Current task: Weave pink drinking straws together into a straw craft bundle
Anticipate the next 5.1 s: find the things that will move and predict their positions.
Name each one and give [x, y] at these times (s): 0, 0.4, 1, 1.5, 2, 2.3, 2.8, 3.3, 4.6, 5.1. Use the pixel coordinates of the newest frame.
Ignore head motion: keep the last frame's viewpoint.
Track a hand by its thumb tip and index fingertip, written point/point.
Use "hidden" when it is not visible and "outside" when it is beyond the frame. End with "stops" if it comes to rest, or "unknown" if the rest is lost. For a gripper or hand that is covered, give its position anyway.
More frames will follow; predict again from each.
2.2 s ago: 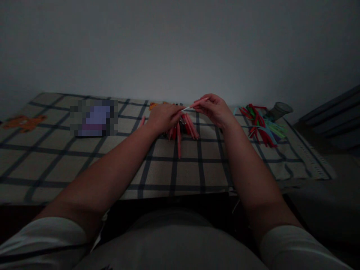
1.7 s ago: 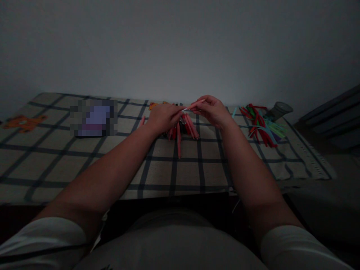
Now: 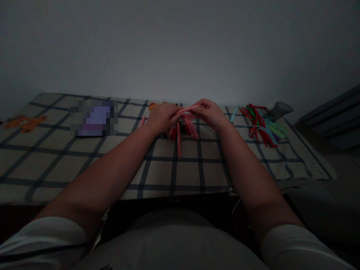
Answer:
right hand: [188, 107]/[195, 108] [187, 104]/[197, 111] [188, 98]/[192, 109] [187, 102]/[195, 110] [190, 97]/[194, 113] [188, 104]/[193, 106] [188, 102]/[196, 114] [189, 101]/[193, 108] [194, 99]/[198, 113] [192, 101]/[197, 114]

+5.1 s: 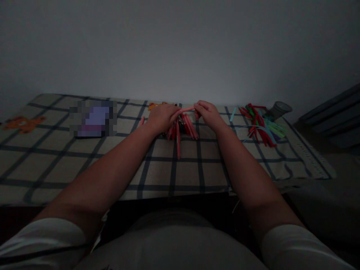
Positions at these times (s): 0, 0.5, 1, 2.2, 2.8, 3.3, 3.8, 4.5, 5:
pink pen: [188, 110] [187, 110] [187, 110] [197, 108] [193, 110] [192, 110] [194, 110] [215, 116] [216, 123]
left hand: [179, 111]/[179, 113] [179, 113]/[179, 111] [180, 110]/[178, 113] [185, 129]/[192, 115] [187, 127]/[188, 122] [186, 128]/[189, 120] [185, 128]/[189, 117] [184, 126]/[189, 114] [184, 125]/[189, 114]
right hand: [191, 101]/[196, 115] [190, 100]/[196, 116] [189, 103]/[195, 114] [194, 87]/[197, 102] [189, 93]/[193, 106] [188, 96]/[192, 107] [189, 96]/[193, 104] [212, 112]/[214, 114] [211, 120]/[213, 120]

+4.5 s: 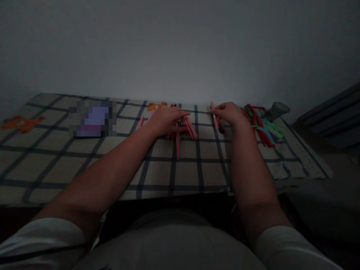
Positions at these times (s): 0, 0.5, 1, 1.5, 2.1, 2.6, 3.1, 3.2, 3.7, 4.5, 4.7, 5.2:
pink pen: [214, 116] [215, 123] [216, 125] [217, 118] hidden hidden hidden hidden hidden hidden hidden hidden
pink pen barrel: [191, 126] [191, 126] [191, 126] [192, 127] [193, 125] [196, 113] [191, 106] [191, 106] [189, 108] stops
left hand: [183, 127]/[189, 114] [184, 125]/[189, 114] [184, 122]/[187, 116] [182, 119]/[185, 117] [180, 117]/[184, 115] [181, 117]/[184, 115] [181, 116]/[182, 110] [180, 114]/[182, 110] [178, 113]/[180, 107] [179, 111]/[180, 109] [179, 111]/[179, 110] [180, 111]/[178, 112]
right hand: [211, 112]/[213, 115] [210, 120]/[212, 120] [211, 118]/[210, 116] [185, 121]/[193, 126] [190, 115]/[194, 125] [194, 107]/[196, 113] [185, 102]/[194, 105] [186, 97]/[194, 104] [186, 94]/[192, 111] [185, 96]/[195, 113] stops

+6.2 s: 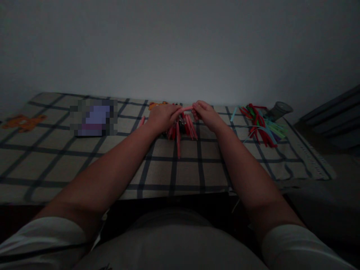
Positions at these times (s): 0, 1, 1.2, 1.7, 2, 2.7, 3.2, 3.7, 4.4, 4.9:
pink pen barrel: [190, 109] [190, 108] [190, 108] [190, 108] [190, 109] [193, 105] [195, 104] [202, 97] [206, 95] [202, 112]
left hand: [182, 109]/[179, 114] [180, 109]/[178, 114] [180, 109]/[178, 115] [180, 110]/[178, 117] [180, 110]/[178, 116] [182, 110]/[181, 107] [180, 109]/[179, 111] [180, 108]/[179, 108] stops
right hand: [184, 99]/[195, 111] [186, 105]/[194, 108] [185, 103]/[192, 107] [188, 107]/[193, 111] [186, 103]/[192, 111] [188, 105]/[194, 107] [191, 103]/[196, 105] [194, 89]/[203, 100] [205, 86]/[208, 97] [199, 110]/[199, 112]

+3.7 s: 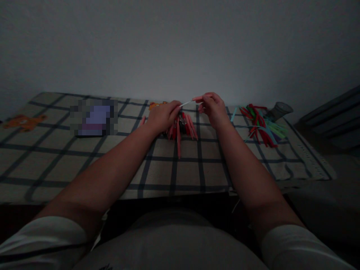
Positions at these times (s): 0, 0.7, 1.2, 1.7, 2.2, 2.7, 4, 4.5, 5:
pink pen barrel: [202, 97] [206, 95] [202, 112] [201, 117] stops
right hand: [194, 90]/[203, 100] [206, 86]/[208, 97] [199, 110]/[199, 112] [198, 119]/[197, 117] [189, 102]/[190, 103] [189, 102]/[193, 105] [192, 94]/[196, 100] [193, 91]/[199, 99] [186, 101]/[193, 104]

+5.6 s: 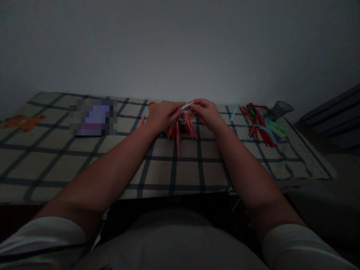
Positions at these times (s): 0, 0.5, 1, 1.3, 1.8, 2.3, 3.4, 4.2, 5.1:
pink pen barrel: [200, 119] [200, 119] [200, 119] [200, 119] [200, 119] [200, 119] [203, 108] [202, 95] [203, 95]
right hand: [184, 104]/[190, 105] [191, 95]/[194, 99] [192, 95]/[193, 99] [190, 97]/[192, 101] [186, 102]/[190, 103] [184, 106]/[187, 104] [199, 106]/[200, 107] [198, 87]/[204, 96] [201, 89]/[205, 95]

